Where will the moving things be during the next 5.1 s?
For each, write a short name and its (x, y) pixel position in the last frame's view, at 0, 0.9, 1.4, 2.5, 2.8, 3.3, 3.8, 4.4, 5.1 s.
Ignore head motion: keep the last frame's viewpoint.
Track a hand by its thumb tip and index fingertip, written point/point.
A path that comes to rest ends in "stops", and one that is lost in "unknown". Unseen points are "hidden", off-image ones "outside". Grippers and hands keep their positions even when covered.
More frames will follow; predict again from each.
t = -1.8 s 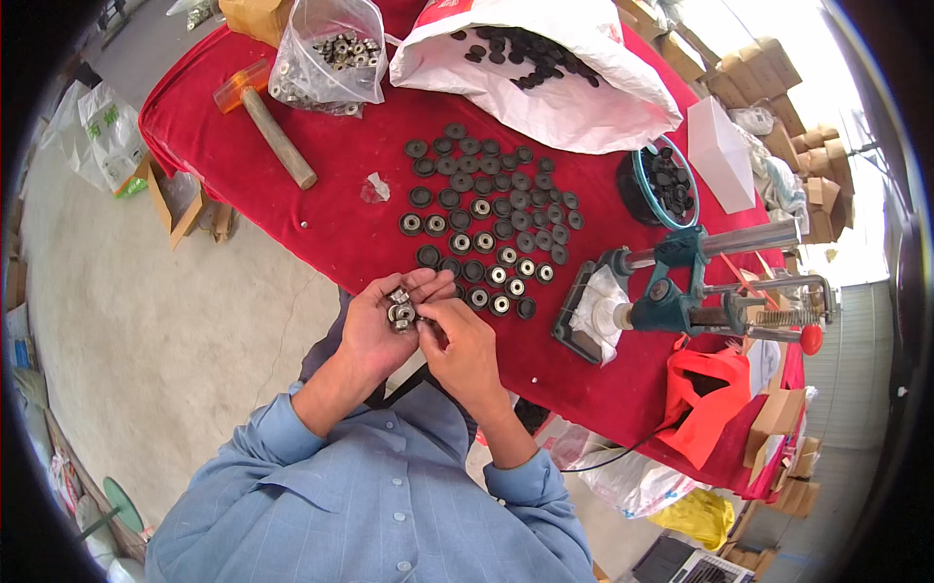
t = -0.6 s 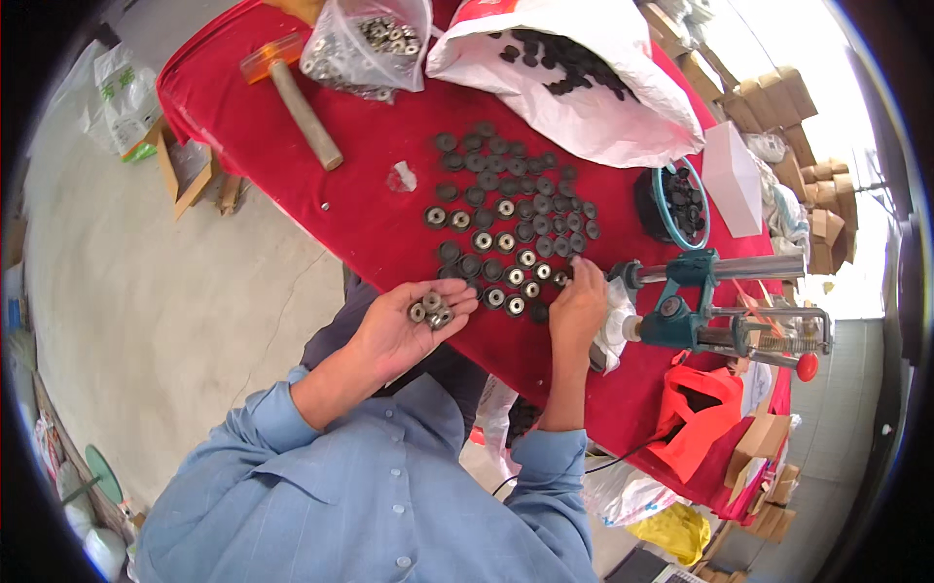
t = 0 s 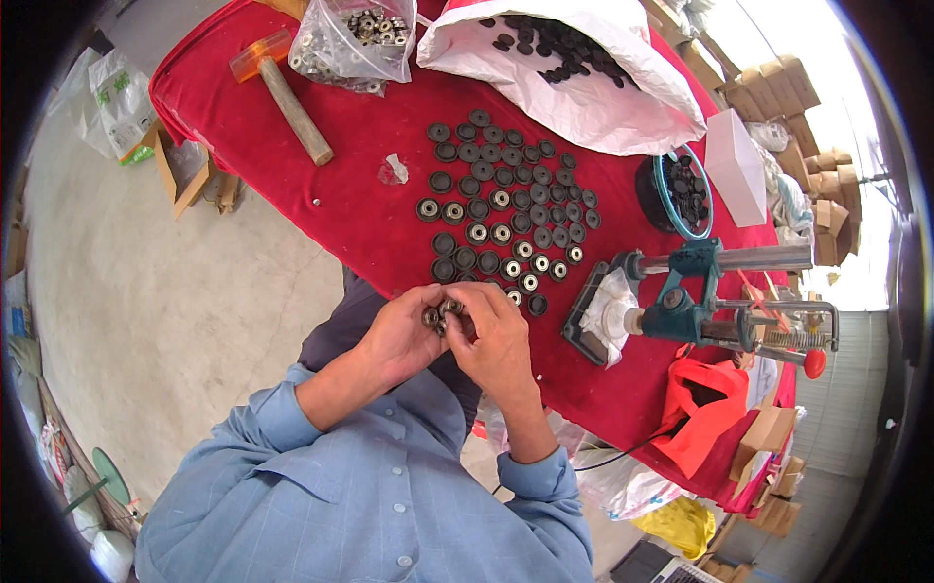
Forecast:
small metal bearing: (451, 313) (559, 238) (557, 240) (548, 243) (540, 235) (540, 238) (540, 231) stops
right hand: (449, 317)/(451, 294) (563, 250)/(564, 235) (557, 269)/(560, 241) (545, 255)/(553, 236) (541, 249)/(547, 234) (545, 272)/(542, 235) (546, 264)/(545, 230) (550, 239)/(556, 215) (545, 236)/(549, 227)

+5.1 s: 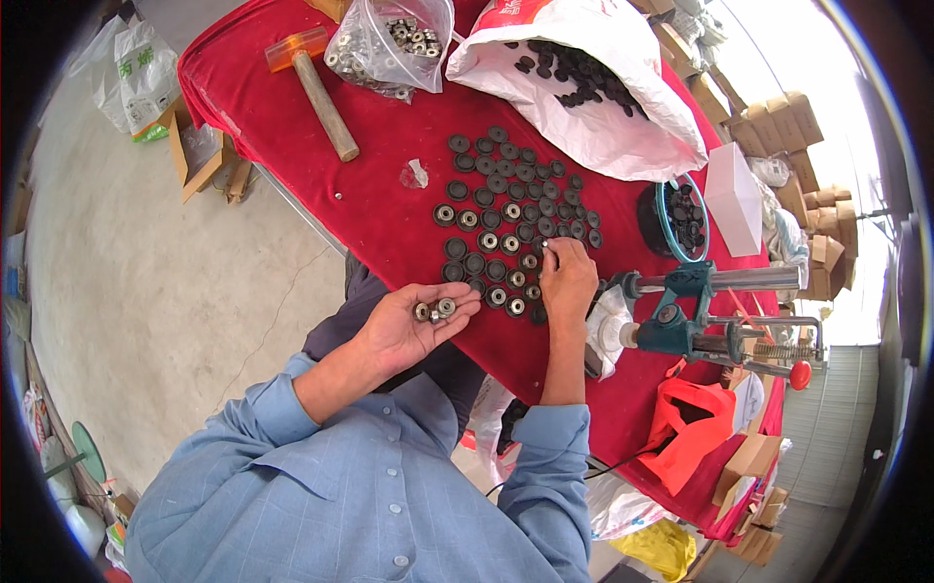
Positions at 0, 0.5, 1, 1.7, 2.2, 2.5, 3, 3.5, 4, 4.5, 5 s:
first handful of metal bearings: (433, 310) (434, 311) (434, 317) (436, 309) (436, 317) (472, 344) (493, 331) (506, 330) (511, 330) (505, 320) (499, 309)
small metal bearing: (546, 245) (540, 245) (542, 243) (541, 245) (564, 258) stops
small metal bearing: hidden hidden hidden hidden hidden (487, 348) (559, 310) (585, 249) (580, 248) stops
left hand: (435, 288)/(465, 289) (434, 288)/(464, 289) (432, 296)/(464, 290) (438, 287)/(470, 286) (439, 299)/(467, 294) (485, 331)/(510, 315) (492, 322)/(509, 317) (515, 318)/(526, 337) (518, 320)/(534, 335) unknown
right hand: (549, 251)/(554, 243) (544, 265)/(542, 249) (547, 261)/(547, 242) (547, 274)/(543, 246) (554, 291)/(560, 265) (496, 352)/(499, 330) (554, 315)/(562, 301) (588, 256)/(591, 247) (580, 274)/(580, 249) (576, 282)/(579, 252) (568, 284)/(574, 263)

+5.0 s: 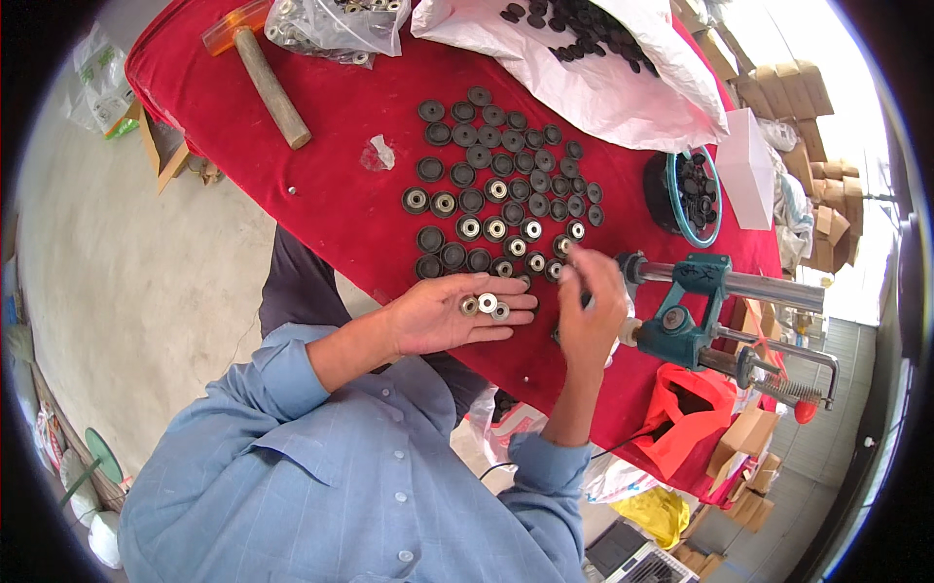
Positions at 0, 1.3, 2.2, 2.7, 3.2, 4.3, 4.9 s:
first handful of metal bearings: (483, 305) (419, 277) (422, 272) hidden hidden hidden hidden
small metal bearing: (501, 310) (546, 204) (536, 209) (536, 209) (536, 209) (536, 209) hidden
small metal bearing: (487, 303) (427, 274) (432, 269) (476, 245) (536, 180) (538, 179) hidden
small metal bearing: (468, 305) (405, 275) (406, 274) (408, 274) (410, 275) (422, 252) (486, 159)
left hand: (485, 279)/(525, 289) (416, 240)/(465, 257) (413, 254)/(466, 244) (409, 270)/(466, 244) (412, 291)/(471, 255) (425, 263)/(425, 207) (424, 289)/(428, 245)
right hand: (563, 273)/(569, 249) (546, 242)/(544, 205) (524, 251)/(526, 218) (481, 257)/(487, 232) (544, 192)/(548, 181) (427, 263)/(427, 242) (489, 166)/(491, 155)

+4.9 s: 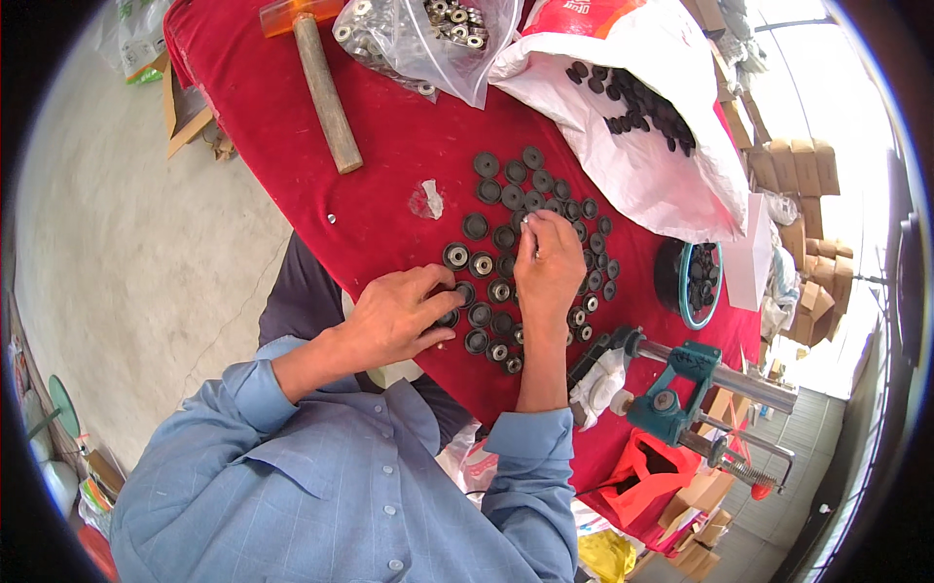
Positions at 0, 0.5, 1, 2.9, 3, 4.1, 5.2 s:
left hand: (446, 338)/(459, 299) (449, 327)/(453, 299) (438, 287)/(440, 267) (431, 7)/outside outside (435, 9)/outside outside
right hand: (527, 228)/(532, 219) (524, 246)/(523, 222) (518, 245)/(519, 217) (504, 286)/(507, 285) (502, 284)/(504, 283) (492, 270)/(497, 270) (481, 261)/(485, 259)

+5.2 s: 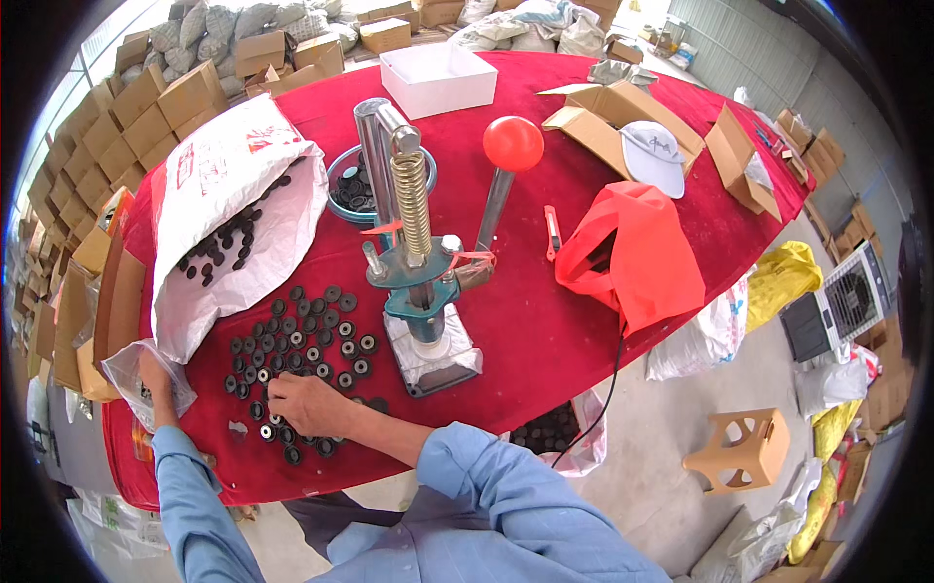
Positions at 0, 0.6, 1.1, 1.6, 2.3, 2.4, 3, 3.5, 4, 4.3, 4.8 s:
second handful of metal bearings: hidden hidden hidden hidden (194, 373) (234, 384) (298, 423) (285, 417) (270, 430) stops
small metal bearing: hidden hidden hidden hidden hidden hidden (258, 435) (248, 440) (310, 321) stops
left hand: (159, 348)/(152, 345) (157, 348)/(148, 338) (157, 349)/(152, 343) (161, 349)/(156, 343) (166, 370)/(175, 369) (210, 363)/(223, 362) (278, 401)/(291, 407) (275, 409)/(292, 406) (259, 424)/(280, 422) (264, 422)/(284, 422) (268, 423)/(287, 425)

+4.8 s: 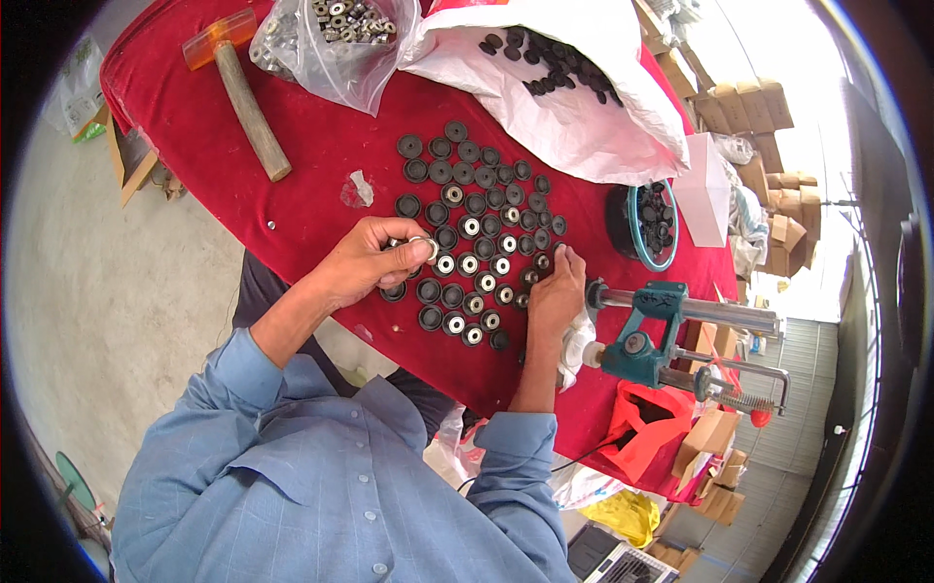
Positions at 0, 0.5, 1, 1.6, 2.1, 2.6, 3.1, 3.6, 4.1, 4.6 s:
second handful of metal bearings: (413, 249) (414, 252) (409, 259) (408, 252) (414, 265) (409, 257) (404, 255) (395, 256) (400, 241) (403, 246)
small metal bearing: (430, 249) (437, 256) (441, 269) (549, 238) stops
small metal bearing: hidden hidden hidden hidden (435, 260) (443, 264) (572, 224) (561, 225) stops
left hand: (426, 245)/(428, 261) (434, 252)/(429, 269) (441, 262)/(436, 279) (441, 247)/(436, 274) (437, 243)/(439, 268) (442, 257)/(431, 281) (427, 239)/(447, 233) (422, 231)/(443, 233) (408, 201)/(444, 216) (407, 208)/(443, 211)
right hand: (557, 269)/(561, 247) (553, 268)/(560, 243) (442, 280)/(448, 252) (548, 244)/(554, 235) (546, 261)/(546, 235) (448, 277)/(446, 249) (573, 228)/(581, 220) (563, 229)/(568, 223) (563, 246)/(567, 221) (425, 250)/(424, 221)

